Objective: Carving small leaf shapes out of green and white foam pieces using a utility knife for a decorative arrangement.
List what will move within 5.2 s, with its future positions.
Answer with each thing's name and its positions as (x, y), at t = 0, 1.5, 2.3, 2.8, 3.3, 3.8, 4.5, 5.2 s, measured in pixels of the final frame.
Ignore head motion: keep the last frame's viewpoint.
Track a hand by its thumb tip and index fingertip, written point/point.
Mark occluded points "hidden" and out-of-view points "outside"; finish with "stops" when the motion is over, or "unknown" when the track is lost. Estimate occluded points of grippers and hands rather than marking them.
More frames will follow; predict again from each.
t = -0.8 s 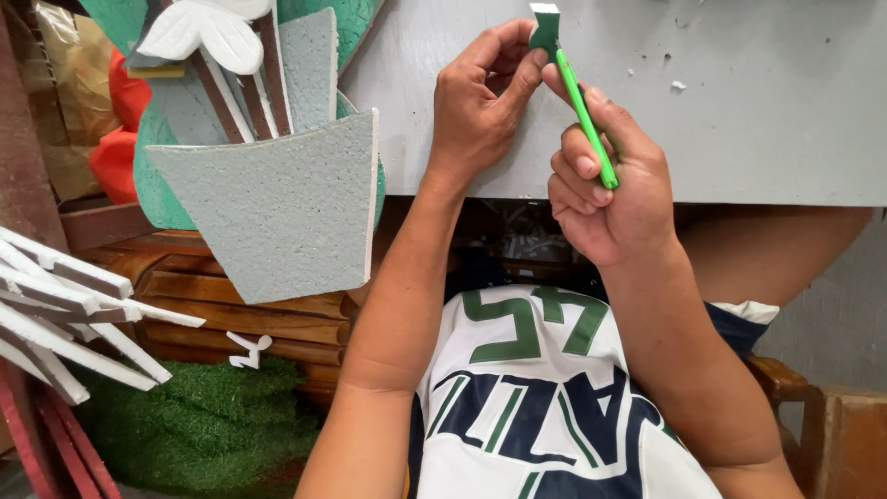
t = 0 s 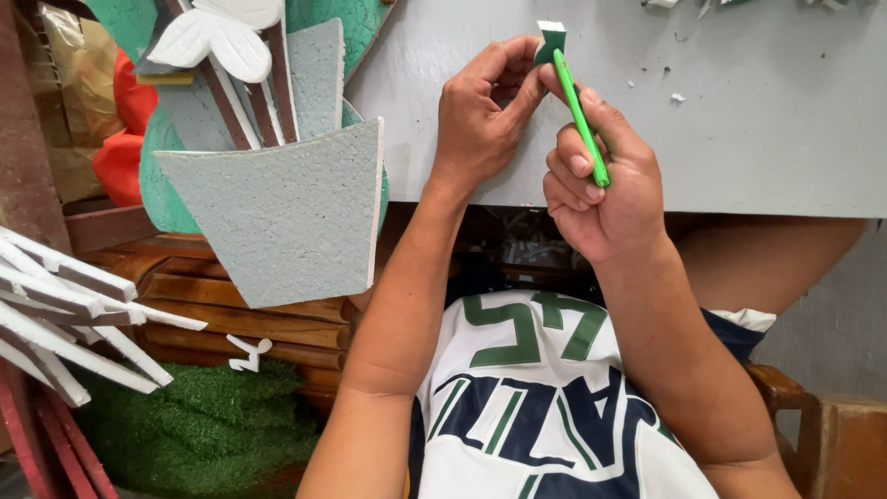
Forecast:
green utility knife: (578, 111) (636, 122) (585, 97) (582, 94) (574, 86) (574, 85) (568, 88) (567, 108)
right hand: (586, 95)/(541, 72) (636, 158)/(640, 112) (594, 128)/(592, 84) (595, 126)/(589, 83) (589, 118)/(584, 75) (587, 121)/(583, 77) (578, 120)/(577, 80) (572, 140)/(570, 98)

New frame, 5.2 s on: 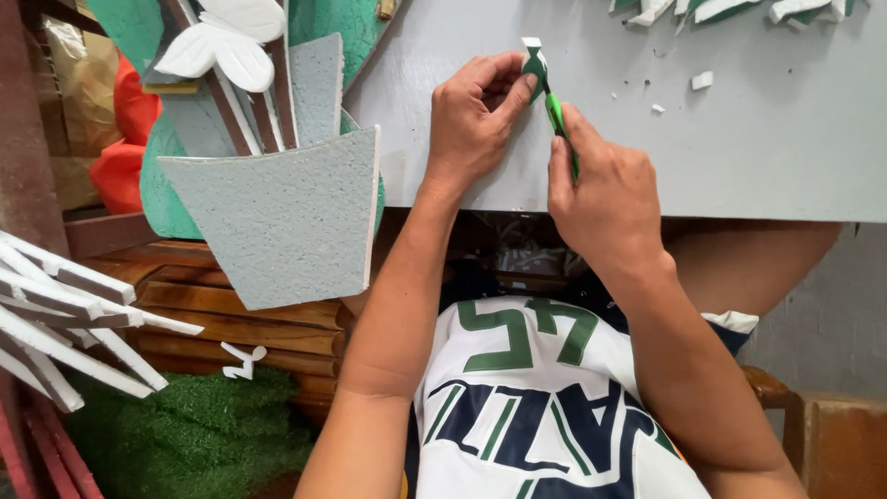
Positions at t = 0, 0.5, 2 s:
green utility knife: (556, 116) (547, 108) (620, 216)
green and white foam leaf piece: (534, 68) (532, 65) (516, 57)
left hand: (534, 78)/(533, 63) (531, 74)/(528, 61) (520, 68)/(507, 41)
right hand: (561, 146)/(558, 107) (549, 138)/(554, 96) (619, 240)/(621, 204)

